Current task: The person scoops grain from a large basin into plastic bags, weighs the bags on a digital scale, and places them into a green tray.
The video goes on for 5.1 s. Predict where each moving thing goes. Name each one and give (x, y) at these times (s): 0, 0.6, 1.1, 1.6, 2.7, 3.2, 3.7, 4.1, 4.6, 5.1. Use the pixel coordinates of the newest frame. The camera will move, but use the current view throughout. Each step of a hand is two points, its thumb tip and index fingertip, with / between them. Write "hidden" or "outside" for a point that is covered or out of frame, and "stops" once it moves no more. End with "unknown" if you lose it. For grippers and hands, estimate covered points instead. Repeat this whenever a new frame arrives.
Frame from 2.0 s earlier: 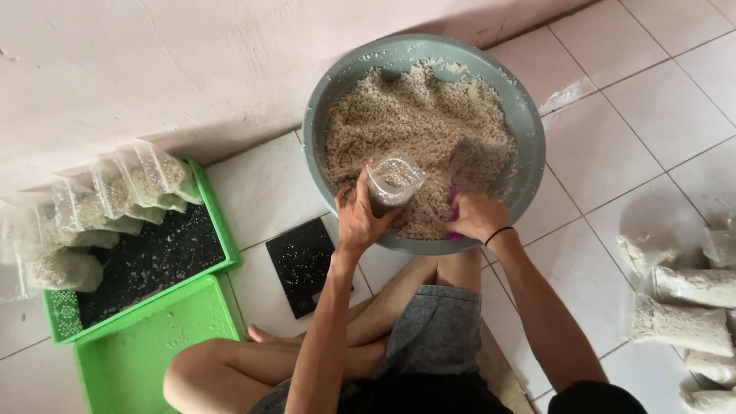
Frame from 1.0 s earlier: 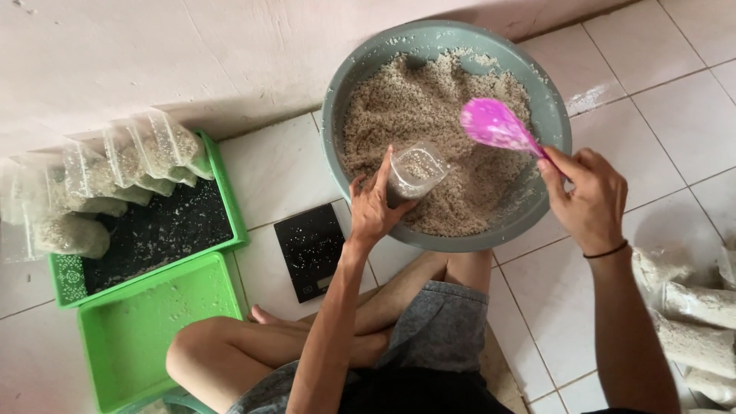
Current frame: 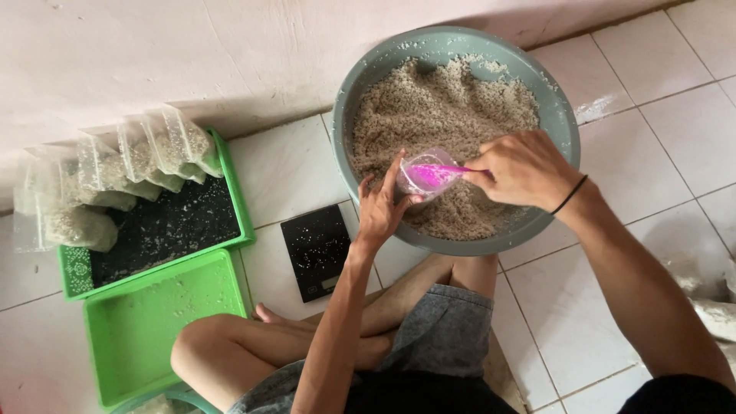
pink plastic scoop: (438, 174) (441, 169) (442, 173) (461, 160) (500, 195) (479, 219) stops
clear plastic bag of grain: (424, 177) (428, 177) (428, 179) (425, 179) (422, 181) (419, 173) (411, 172) (370, 169) (308, 244) (314, 249)
left hand: (426, 201)/(401, 152) (429, 206)/(404, 151) (425, 206)/(404, 153) (420, 200)/(400, 156) (415, 193)/(401, 158) (398, 162)/(397, 160) (388, 171)/(388, 172) (337, 177)/(337, 179) (285, 250)/(285, 252) (293, 256)/(292, 255)
right hand: (476, 174)/(477, 178) (478, 165)/(477, 163) (473, 171)/(469, 169) (502, 165)/(496, 155) (510, 202)/(516, 185) (451, 165)/(457, 161) (434, 175)/(440, 171) (408, 157)/(402, 155) (327, 232)/(326, 232) (333, 242)/(329, 239)

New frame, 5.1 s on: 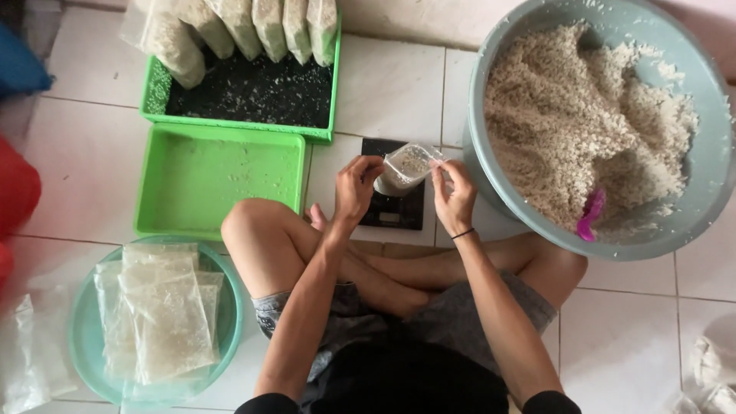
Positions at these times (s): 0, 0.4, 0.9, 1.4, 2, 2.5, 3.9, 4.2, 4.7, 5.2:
left hand: (384, 165)/(383, 164) (373, 183)/(378, 167) (362, 188)/(371, 180) (356, 191)/(360, 149) (413, 200)/(408, 130) (400, 164)/(393, 152) (391, 154)/(389, 149) stops
right hand: (433, 168)/(432, 163) (438, 188)/(441, 169) (444, 193)/(442, 179) (440, 194)/(437, 181) (414, 189)/(429, 139) (406, 164)/(410, 157) (405, 156)/(408, 153) stops

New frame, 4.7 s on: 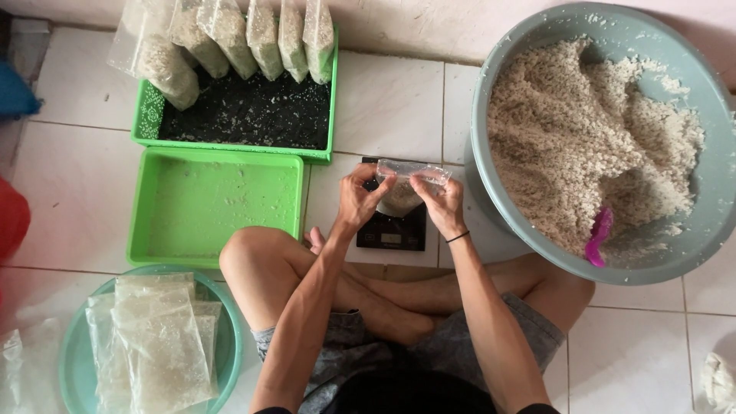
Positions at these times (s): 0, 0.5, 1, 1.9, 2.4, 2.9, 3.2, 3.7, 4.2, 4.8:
right hand: (405, 180)/(408, 175) (406, 180)/(408, 175) (405, 180)/(409, 177) (405, 180)/(406, 177) (405, 179)/(407, 177) (413, 178)/(417, 174) (420, 183)/(425, 176) (429, 181)/(433, 176) (427, 179)/(428, 172) (415, 178)/(418, 173)

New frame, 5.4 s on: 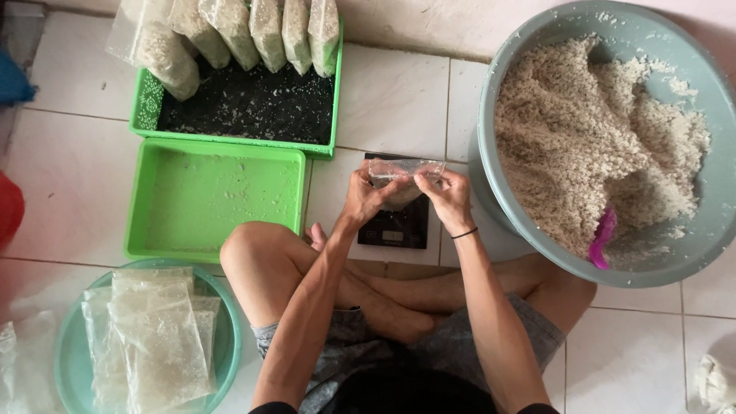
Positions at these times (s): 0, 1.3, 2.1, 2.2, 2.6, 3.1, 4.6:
clear plastic bag of grain: (403, 183) (405, 186) (401, 185) (403, 185) (402, 184) (401, 182) (413, 204)
left hand: (412, 181)/(407, 172) (403, 181)/(398, 175) (397, 177)/(394, 171) (396, 176)/(393, 172) (391, 172)/(387, 169) (388, 166)/(385, 163) (415, 224)/(391, 179)
right hand: (410, 178)/(414, 171) (405, 180)/(409, 174) (404, 179)/(408, 175) (404, 179)/(408, 175) (405, 175)/(410, 172) (413, 175)/(416, 170) (428, 211)/(450, 182)

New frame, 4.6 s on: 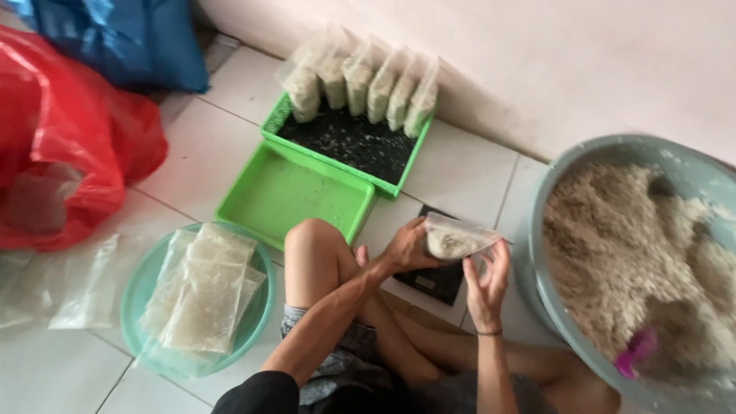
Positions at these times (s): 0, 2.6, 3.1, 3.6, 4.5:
clear plastic bag of grain: (455, 239) (327, 88) stops
left hand: (450, 266)/(441, 222) (338, 116)/(320, 126) (297, 155)/(291, 147) (219, 274)/(170, 271) (254, 280)/(175, 264)

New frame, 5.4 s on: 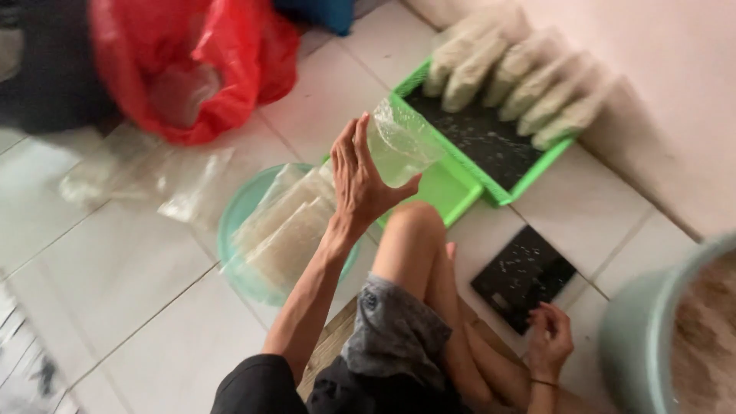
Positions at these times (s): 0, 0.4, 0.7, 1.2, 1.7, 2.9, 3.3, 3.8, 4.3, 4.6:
empty clear plastic bag: (400, 144) (569, 211) (559, 269) (572, 297) (580, 311) (554, 319) (550, 320) (546, 321) (608, 325) (623, 329)
left hand: (418, 175)/(365, 118) (573, 253)/(571, 161) (564, 306)/(571, 235) (552, 321)/(591, 271) (554, 335)/(608, 282) (547, 276)/(542, 285) (540, 276)/(538, 287) (542, 277)/(540, 284) (563, 281)/(561, 284) (561, 300)/(559, 302)
right hand: (543, 312)/(543, 305) (554, 302)/(569, 289) (552, 311)/(586, 296) (562, 319)/(624, 289) (558, 317)/(629, 294) (555, 338)/(633, 318) (558, 344)/(633, 322) (552, 346)/(622, 319) (582, 339)/(670, 331) (601, 344)/(702, 346)

